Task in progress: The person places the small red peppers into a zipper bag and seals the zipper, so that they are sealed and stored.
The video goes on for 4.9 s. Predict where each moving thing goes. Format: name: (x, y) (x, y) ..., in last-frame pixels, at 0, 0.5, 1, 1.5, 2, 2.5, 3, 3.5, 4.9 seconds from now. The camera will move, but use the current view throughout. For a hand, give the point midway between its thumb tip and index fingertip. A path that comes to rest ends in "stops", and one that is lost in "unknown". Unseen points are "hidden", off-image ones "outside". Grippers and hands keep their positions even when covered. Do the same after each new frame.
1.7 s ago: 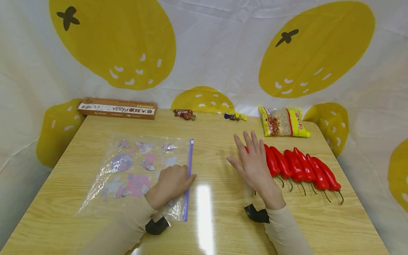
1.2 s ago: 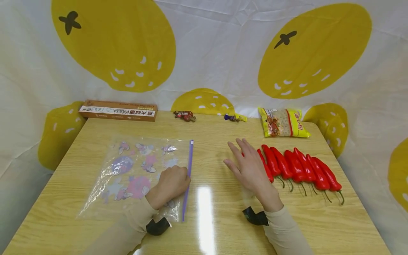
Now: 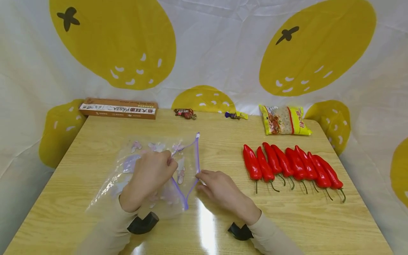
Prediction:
red pepper: (252, 163) (252, 163) (252, 163) (252, 163) (247, 164) (237, 167) (205, 171) (185, 165) (155, 155)
left hand: (164, 166) (154, 159) (168, 163) (169, 162) (169, 162) (168, 163) (169, 164) (173, 166) (179, 168)
right hand: (195, 184) (199, 181) (194, 181) (230, 166) (255, 177) (249, 174) (223, 170) (197, 165) (187, 161)

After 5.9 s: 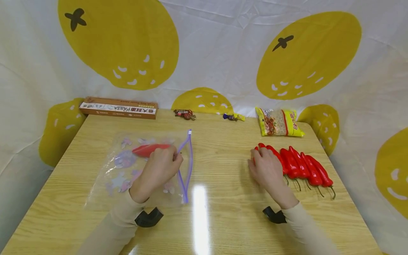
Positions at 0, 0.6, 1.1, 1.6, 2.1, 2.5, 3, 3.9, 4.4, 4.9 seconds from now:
red pepper: (256, 152) (256, 162) (226, 162) (195, 170) (186, 169) (150, 156) (145, 156) stops
red pepper: (262, 146) (262, 146) (262, 146) (262, 146) (262, 146) (262, 146) (262, 146) (263, 155) (236, 160) (193, 176)
right hand: (251, 157) (262, 174) (230, 168) (198, 174) (179, 170) (176, 166) (179, 163) (268, 164) (241, 163) (197, 179)

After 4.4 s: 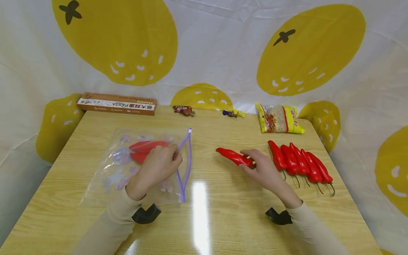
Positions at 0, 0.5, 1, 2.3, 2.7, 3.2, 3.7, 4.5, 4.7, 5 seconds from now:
red pepper: (235, 158) (190, 174) (158, 165) (138, 162) stops
red pepper: (278, 156) (278, 156) (278, 156) (278, 156) (277, 152) (276, 153) (246, 154) (175, 179) (167, 178) (161, 177)
right hand: (240, 160) (196, 177) (177, 171) (227, 158) (277, 156) (279, 160) (256, 155) (189, 179) (181, 178) (175, 174)

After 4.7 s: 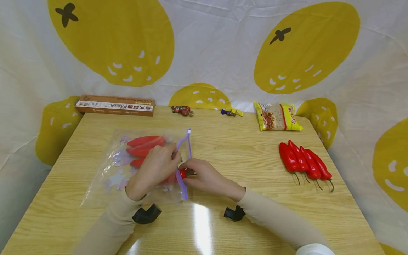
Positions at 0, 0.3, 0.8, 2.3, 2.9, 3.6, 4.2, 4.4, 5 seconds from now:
red pepper: (166, 176) (160, 176) (135, 174) (129, 173) stops
red pepper: (288, 158) (288, 158) (288, 158) (282, 156) (229, 159) (167, 182) (160, 186) stops
right hand: (180, 177) (175, 174) (174, 173) (289, 169) (238, 165) (183, 181) (172, 182) (169, 185) (208, 167)

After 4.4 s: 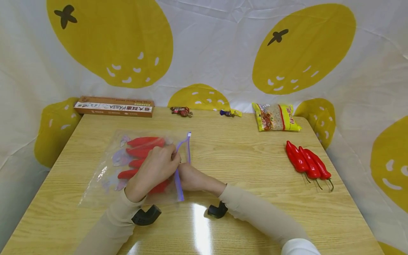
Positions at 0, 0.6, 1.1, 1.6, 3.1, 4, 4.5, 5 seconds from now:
red pepper: (296, 157) (296, 157) (291, 151) (292, 155) (189, 155) (162, 155) (140, 154) (136, 154)
right hand: (168, 185) (207, 168) (289, 158) (300, 165) (200, 157) (174, 156) (167, 152) (182, 160)

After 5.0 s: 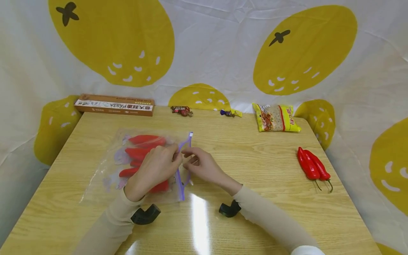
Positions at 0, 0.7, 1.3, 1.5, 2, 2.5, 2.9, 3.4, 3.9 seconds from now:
red pepper: (308, 164) (300, 157) (301, 158) (302, 159) (298, 158) (239, 152) (193, 165) (172, 167) (138, 166)
right hand: (182, 160) (299, 157) (306, 168) (307, 168) (302, 164) (241, 155) (199, 167) (179, 168) (172, 163)

